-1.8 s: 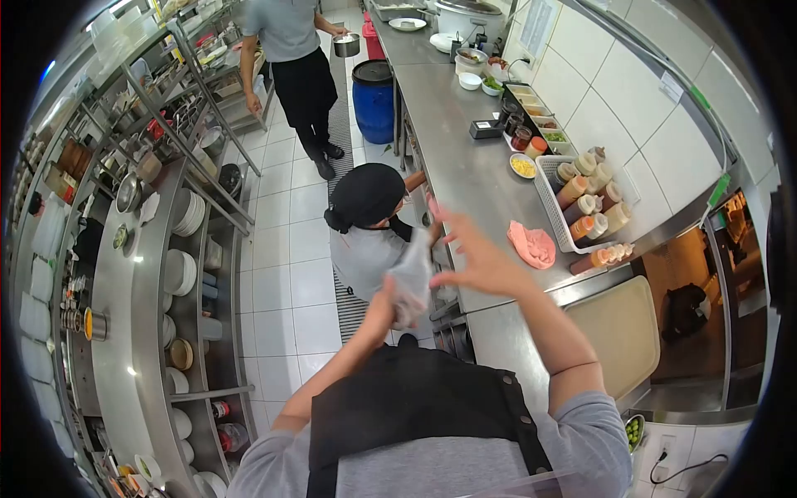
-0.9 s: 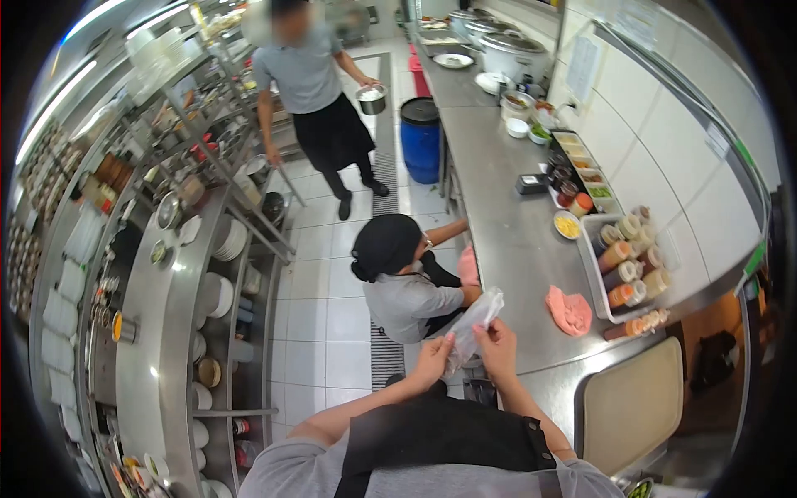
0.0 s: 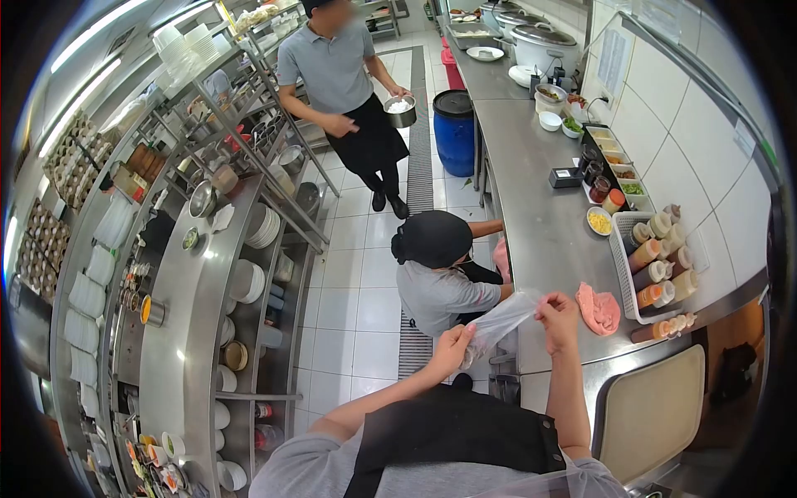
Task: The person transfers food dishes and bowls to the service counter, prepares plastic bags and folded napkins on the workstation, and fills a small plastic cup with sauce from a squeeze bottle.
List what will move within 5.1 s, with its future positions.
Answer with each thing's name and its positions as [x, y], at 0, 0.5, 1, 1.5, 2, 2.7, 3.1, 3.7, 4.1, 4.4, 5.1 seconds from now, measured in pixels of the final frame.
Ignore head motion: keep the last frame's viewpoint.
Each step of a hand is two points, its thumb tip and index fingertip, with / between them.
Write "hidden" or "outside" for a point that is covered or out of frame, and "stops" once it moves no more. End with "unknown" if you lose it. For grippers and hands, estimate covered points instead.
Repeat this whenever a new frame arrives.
clear plastic bag: [498, 324] [503, 328] [505, 340] [506, 341] [518, 342] [596, 294] [595, 315] [590, 343] stops
left hand: [471, 326]/[475, 338] [477, 331]/[485, 341] [479, 334]/[483, 353] [483, 333]/[488, 351] [508, 364]/[507, 342] [589, 287]/[581, 261] [573, 313]/[570, 293] [569, 341]/[581, 308] [546, 359]/[558, 325] [497, 383]/[497, 378] [296, 350]/[294, 356]
right hand: [539, 306]/[541, 301] [522, 314]/[534, 293] [533, 321]/[538, 323] [543, 318]/[539, 328] [534, 350]/[538, 346] [583, 393]/[595, 376] [582, 392]/[588, 380] [574, 437]/[589, 430] [551, 440]/[582, 436] [545, 392]/[550, 405] [346, 293]/[354, 292]

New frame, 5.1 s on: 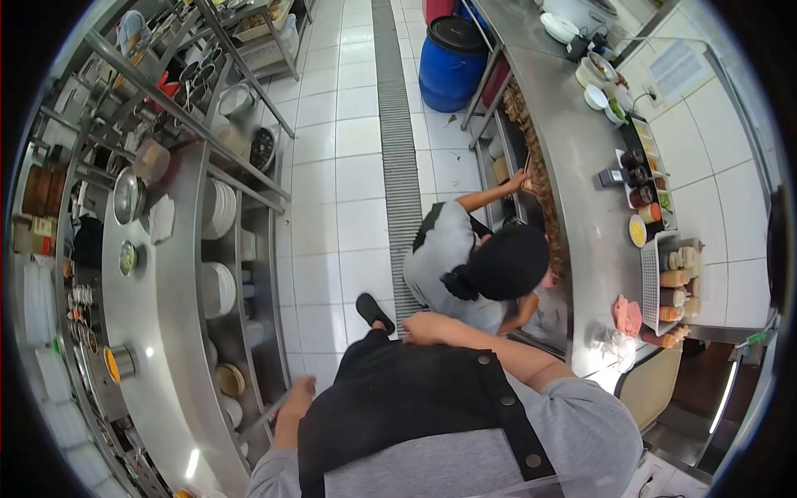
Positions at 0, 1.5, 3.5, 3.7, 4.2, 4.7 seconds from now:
small clear plastic cup: hidden hidden hidden [631, 65] [551, 41] [541, 44]
left hand: [314, 378]/[312, 384] [387, 74]/[378, 82] unknown
right hand: [405, 344]/[409, 335] [425, 91]/[429, 99] unknown

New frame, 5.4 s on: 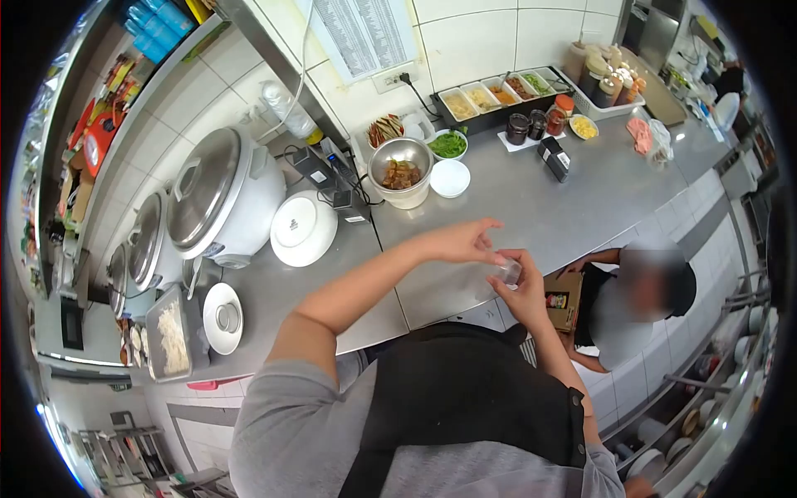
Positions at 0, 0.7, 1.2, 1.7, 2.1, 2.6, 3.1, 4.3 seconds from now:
small clear plastic cup: [507, 270] [609, 289] [625, 275] [629, 277] [580, 312] [621, 379] [685, 428] [731, 326]
right hand: [493, 279]/[503, 256] [600, 299]/[605, 276] [617, 282]/[623, 258] [619, 280]/[633, 263] [570, 319]/[584, 304] [615, 384]/[628, 373] [679, 430]/[690, 421] [733, 315]/[732, 313]

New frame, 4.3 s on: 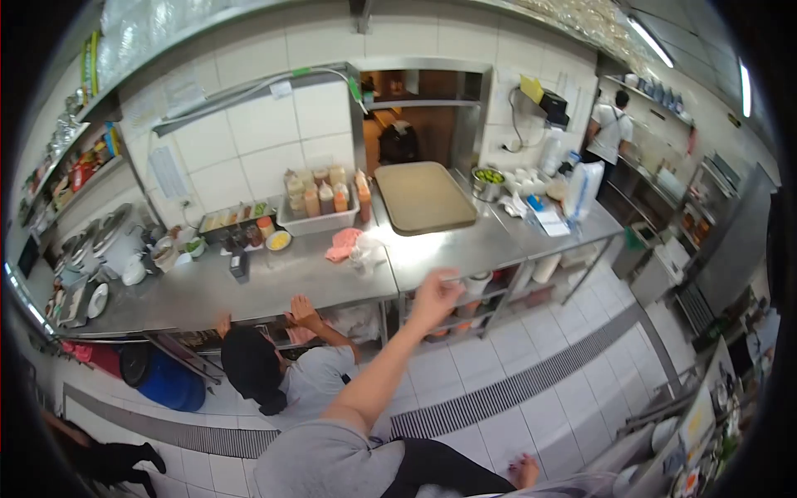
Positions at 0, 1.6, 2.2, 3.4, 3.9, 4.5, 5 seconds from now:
small clear plastic cup: [518, 471] [460, 214] [455, 226] [468, 212] [503, 202] [474, 222] [407, 252]
small clear plastic lid: hidden [454, 227] [449, 240] [474, 211] [512, 216] hidden hidden
black box-shaped device: hidden hidden [269, 290] [258, 275] stops
left hand: [460, 290]/[455, 273] [260, 81]/[236, 74] [298, 273]/[280, 290] [475, 218]/[472, 206] [508, 206]/[502, 198] [479, 226]/[468, 218] [415, 251]/[401, 250]
right hand: [522, 456]/[523, 453] [459, 211]/[456, 207] [454, 225]/[450, 220] [471, 214]/[470, 211] [510, 217]/[510, 215] [492, 210]/[488, 201] [364, 183]/[357, 171]

